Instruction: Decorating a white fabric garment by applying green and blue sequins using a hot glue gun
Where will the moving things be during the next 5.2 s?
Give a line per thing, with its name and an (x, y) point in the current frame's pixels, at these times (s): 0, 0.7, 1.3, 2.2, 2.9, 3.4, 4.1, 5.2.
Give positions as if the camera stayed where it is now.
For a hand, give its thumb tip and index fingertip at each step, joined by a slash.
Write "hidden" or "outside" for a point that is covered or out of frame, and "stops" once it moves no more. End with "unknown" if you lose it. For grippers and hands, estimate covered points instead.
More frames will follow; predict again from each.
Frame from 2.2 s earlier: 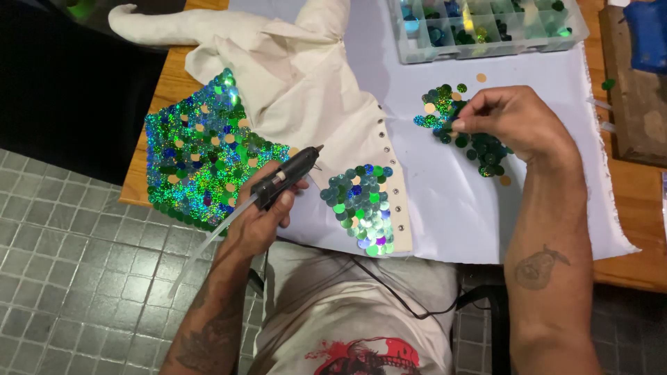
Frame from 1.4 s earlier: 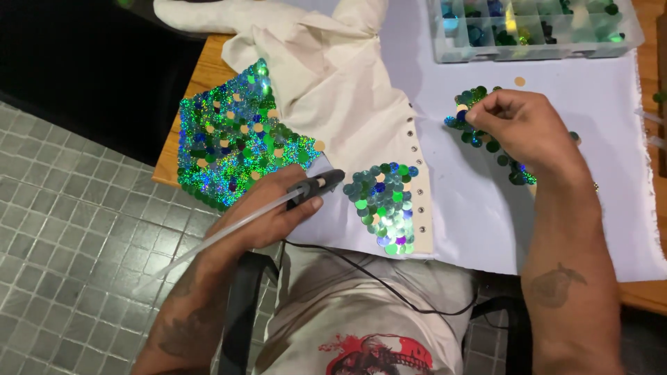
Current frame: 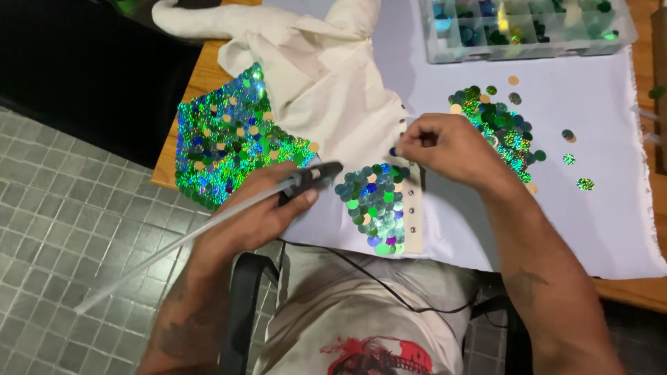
black hot glue gun: (310, 180) (288, 169) (285, 168) (292, 169) (305, 168) (305, 183) (304, 190) (298, 188)
dark blue sequin: (395, 152) (337, 182) (338, 183) (342, 190) (342, 179) stops
bright green sequin: hidden hidden hidden hidden (491, 116) (489, 101) (367, 168) (353, 175)
left hand: (316, 191)/(304, 196) (291, 181)/(310, 175) (288, 182)/(307, 174) (295, 185)/(313, 178) (308, 185)/(316, 173) (308, 199)/(307, 187) (307, 202)/(294, 207) (296, 204)/(292, 201)
right hand: (404, 156)/(405, 153) (343, 178)/(353, 174) (343, 179)/(350, 178) (343, 181)/(352, 174) (493, 122)/(496, 110) (490, 99)/(495, 101) (375, 163)/(374, 163) (355, 172)/(357, 170)

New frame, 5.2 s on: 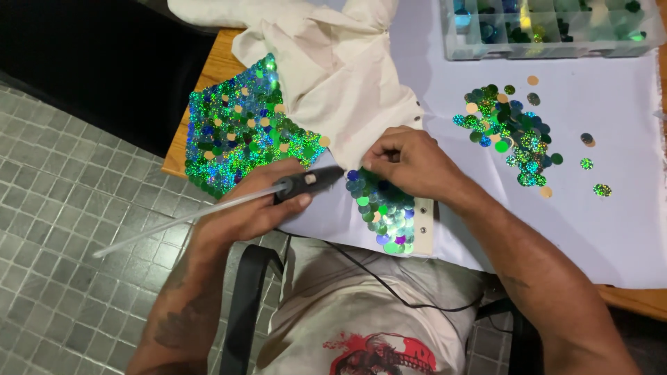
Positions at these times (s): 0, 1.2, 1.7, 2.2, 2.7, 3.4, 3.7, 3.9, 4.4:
black hot glue gun: (310, 181) (290, 166) (290, 166) (293, 165) (298, 164) (298, 163) (295, 160) (299, 166) (304, 168)
bright green sequin: (365, 170) (349, 179) stops
shiny green sequin: hidden hidden (416, 144) (416, 144) (419, 147) (511, 94) (541, 92) (520, 86) hidden
left hand: (307, 197)/(303, 194) (294, 179)/(309, 176) (291, 182)/(307, 177) (297, 182)/(312, 178) (303, 177)/(315, 175) (302, 174)/(314, 170) (306, 172)/(316, 171) (312, 182)/(316, 175) (313, 183)/(321, 181)
right hand: (368, 167)/(369, 165) (358, 159)/(355, 156) (357, 184)/(352, 174) (439, 122)/(436, 111) (417, 151)/(419, 143) (524, 96)/(513, 82) (559, 94)/(550, 87) (541, 87)/(532, 84) (477, 104)/(481, 93)

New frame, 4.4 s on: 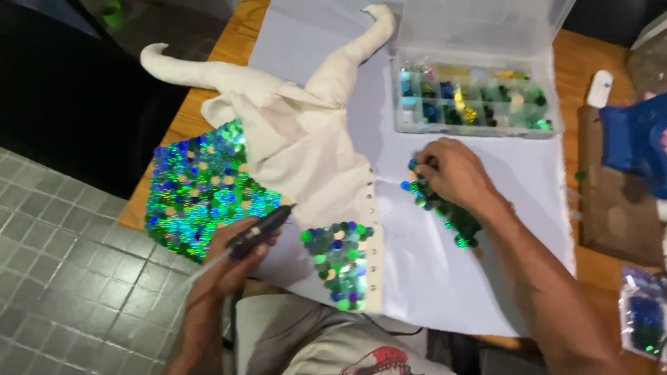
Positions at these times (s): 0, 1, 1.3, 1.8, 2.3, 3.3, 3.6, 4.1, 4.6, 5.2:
black hot glue gun: (258, 231) (274, 250) (286, 242) (292, 235) (302, 239) (341, 219) (341, 218) (337, 224) (306, 220) (298, 215)
teal sequin: hidden hidden hidden (409, 170) (373, 212) (376, 217) (376, 217) (374, 216) (361, 226) (357, 227)
left hand: (265, 248)/(274, 242) (279, 263)/(276, 263) (289, 260)/(292, 251) (295, 249)/(300, 239) (305, 258)/(303, 246) (352, 223)/(327, 225) (353, 227)/(327, 224) (357, 236)/(326, 231) (297, 229)/(304, 218) (291, 227)/(299, 220)
right hand: (419, 170)/(422, 161) (456, 169)/(455, 169) (435, 173)/(437, 176) (421, 172)/(419, 176) (385, 209)/(383, 209) (379, 207)/(378, 206) (377, 208)/(378, 207) (378, 208)/(378, 207) (367, 220)/(367, 216) (361, 220)/(363, 215)

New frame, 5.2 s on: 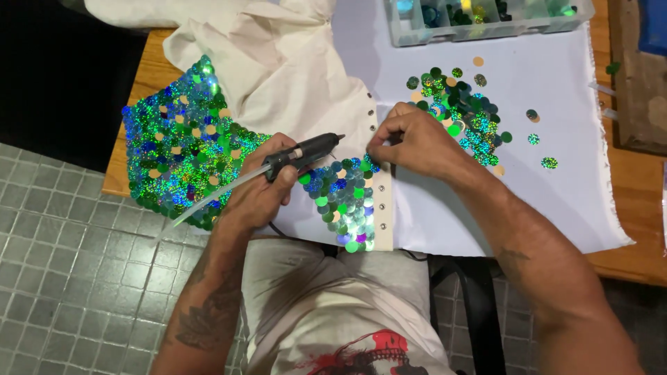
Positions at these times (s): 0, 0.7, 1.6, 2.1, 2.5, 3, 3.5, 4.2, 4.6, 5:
black hot glue gun: (301, 155) (303, 155) (304, 157) (302, 158) (303, 158) (304, 159) (308, 161) (339, 157) (338, 163) (315, 150)
dark green glitter sequin: hidden hidden (415, 83) (413, 84) (414, 86) (414, 90) (417, 104) (378, 147) (378, 147) (372, 151)
left hand: (295, 168)/(303, 163) (294, 169)/(304, 168) (296, 173)/(299, 168) (296, 174)/(300, 169) (295, 175)/(299, 168) (296, 176)/(301, 171) (301, 174)/(306, 176) (345, 163)/(319, 165) (355, 171)/(326, 172) (308, 161)/(310, 158)
right hand: (373, 155)/(375, 150) (375, 157)/(381, 151) (430, 74)/(429, 70) (416, 88)/(417, 77) (430, 71)/(421, 80) (418, 91)/(419, 92) (415, 103)/(415, 101) (385, 145)/(382, 143) (384, 144)/(381, 142) (376, 149)/(375, 147)

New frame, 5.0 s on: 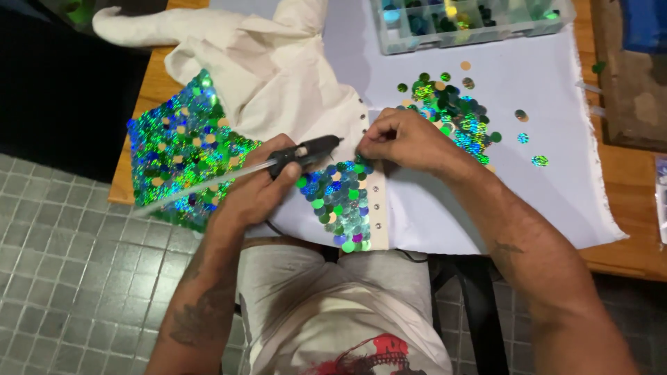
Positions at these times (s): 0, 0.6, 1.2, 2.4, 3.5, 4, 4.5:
black hot glue gun: (305, 154) (289, 157) (289, 158) (306, 167) (320, 158) (305, 164) (286, 164)
bright green sequin: hidden hidden hidden (437, 110) (402, 112) (405, 112) (342, 160)
left hand: (298, 164)/(301, 163) (280, 169)/(292, 169) (278, 170)/(292, 172) (309, 175)/(295, 183) (328, 164)/(301, 170) (307, 172)/(294, 174) (277, 180)/(287, 182)
right hand: (366, 153)/(365, 151) (354, 157)/(361, 153) (357, 158)/(358, 151) (448, 109)/(445, 112) (411, 113)/(408, 113) (414, 109)/(411, 106) (351, 155)/(350, 155)

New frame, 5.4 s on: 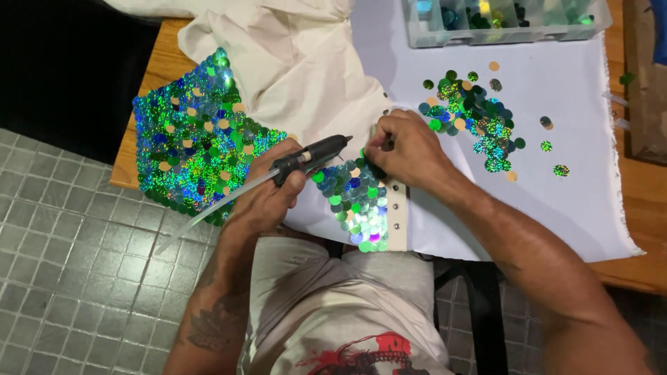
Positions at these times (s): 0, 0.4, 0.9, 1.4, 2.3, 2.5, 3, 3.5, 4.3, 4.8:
black hot glue gun: (310, 158) (312, 159) (320, 163) (333, 159) (335, 164) (319, 164) (308, 158) (307, 158) (316, 153) (314, 153)
peach-gold sequin: (460, 124) (460, 123) (459, 123) (433, 117) (402, 134) (380, 147) (357, 158) stops
left hand: (301, 170)/(308, 176) (303, 176)/(304, 176) (322, 173)/(308, 177) (340, 168)/(315, 169) (351, 169)/(316, 170) (317, 174)/(310, 172) (302, 170)/(308, 171) (301, 170)/(309, 170) (312, 163)/(323, 145) (310, 162)/(322, 145)
right hand: (368, 155)/(379, 148) (464, 124)/(466, 116) (465, 118)/(462, 124) (439, 123)/(436, 116) (406, 140)/(402, 132) (384, 145)/(380, 143) (358, 156)/(362, 149) (375, 142)/(376, 155) (378, 146)/(377, 160) (374, 150)/(367, 150)

